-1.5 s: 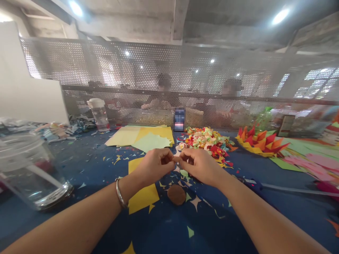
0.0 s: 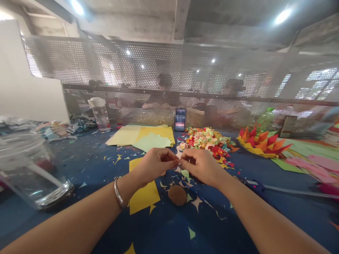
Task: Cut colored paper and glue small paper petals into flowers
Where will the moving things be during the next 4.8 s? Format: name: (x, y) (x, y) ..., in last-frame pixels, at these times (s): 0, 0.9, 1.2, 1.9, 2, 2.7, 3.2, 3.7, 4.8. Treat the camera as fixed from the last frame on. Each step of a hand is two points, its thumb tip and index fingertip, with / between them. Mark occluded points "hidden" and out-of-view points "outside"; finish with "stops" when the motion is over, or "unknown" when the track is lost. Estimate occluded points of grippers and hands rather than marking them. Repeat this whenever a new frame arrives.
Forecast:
small light green paper petal: (185, 174) (185, 174) (185, 174) (185, 174) (185, 174) (185, 174) (185, 174) (185, 172) (178, 158)
small peach paper petal: (179, 161) (177, 154) (179, 152) (178, 153) (178, 153) (178, 156) (179, 159) hidden (161, 173)
left hand: (181, 164)/(178, 164) (178, 152)/(178, 151) (181, 156)/(180, 150) (180, 155)/(181, 153) (180, 155)/(181, 153) (182, 159)/(180, 158) (182, 160)/(181, 166) (183, 172)/(186, 171) (179, 160)/(179, 159)
right hand: (182, 161)/(185, 166) (180, 159)/(181, 161) (181, 156)/(182, 158) (181, 155)/(182, 157) (181, 155)/(183, 156) (181, 156)/(183, 159) (183, 156)/(185, 160) (184, 151)/(189, 156) (184, 160)/(184, 162)

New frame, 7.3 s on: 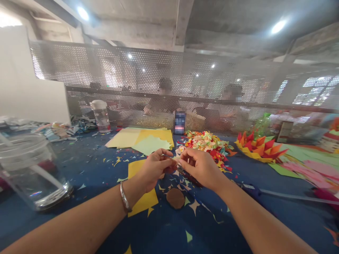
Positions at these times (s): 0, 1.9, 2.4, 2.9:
blue hot glue gun: hidden (251, 192) (266, 193) (277, 205)
small light green paper petal: (176, 161) (174, 153) (176, 154) (189, 167)
left hand: (177, 160)/(171, 156) (173, 157)/(173, 153) (175, 158)/(175, 155) (187, 170)/(187, 165)
right hand: (181, 162)/(183, 166) (250, 200)/(262, 204) (270, 203)/(266, 204) (267, 210)/(264, 221)

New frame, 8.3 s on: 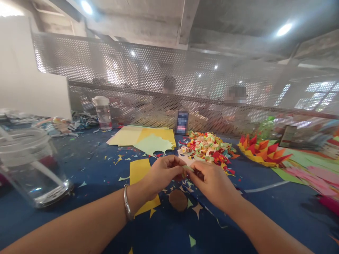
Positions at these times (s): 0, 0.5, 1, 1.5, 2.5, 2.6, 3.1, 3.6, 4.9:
left hand: (186, 170)/(186, 167) (190, 175)/(189, 172) (187, 169)/(183, 170) (188, 172)/(184, 175) (187, 165)/(186, 166) (187, 164)/(185, 165) (183, 159)/(182, 161) (184, 161)/(183, 159) (188, 167)/(189, 173)
right hand: (189, 171)/(197, 181) (192, 173)/(199, 182) (192, 174)/(190, 177) (192, 173)/(192, 179) (191, 175)/(189, 176) (190, 176)/(187, 173) (190, 174)/(187, 161) (192, 173)/(187, 159) (194, 174)/(195, 181)

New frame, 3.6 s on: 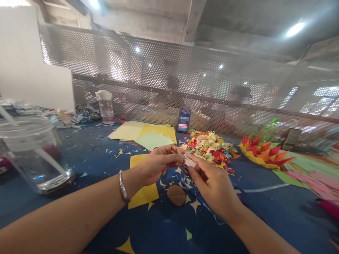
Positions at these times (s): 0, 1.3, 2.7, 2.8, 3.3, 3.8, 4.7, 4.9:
left hand: (185, 157)/(184, 154) (188, 163)/(188, 168) (186, 165)/(187, 159) (187, 167)/(188, 158) (189, 165)/(186, 157) (189, 164)/(189, 160) (189, 165)/(188, 162) (189, 166)/(189, 163)
right hand: (192, 168)/(187, 155) (194, 169)/(194, 176) (190, 170)/(190, 170) stops

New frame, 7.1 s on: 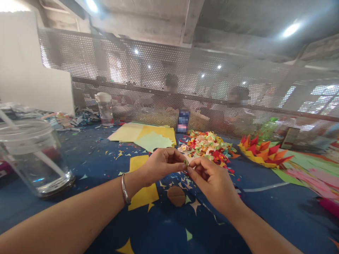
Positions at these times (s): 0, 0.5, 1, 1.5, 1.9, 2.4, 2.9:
small light green paper petal: (186, 164) (187, 168) (187, 170) (186, 169) (187, 169) (184, 167) (183, 165)
left hand: (188, 168)/(186, 163) (188, 172)/(188, 167) (185, 170)/(189, 171) (184, 171)/(186, 170) (183, 168)/(185, 168) (184, 166)/(183, 164) (181, 162)/(180, 159)
right hand: (190, 170)/(191, 171) (191, 169)/(191, 171) (192, 170)/(192, 175) (189, 172)/(191, 176) (189, 171)/(191, 179) (188, 171)/(192, 180) (193, 172)/(196, 181)

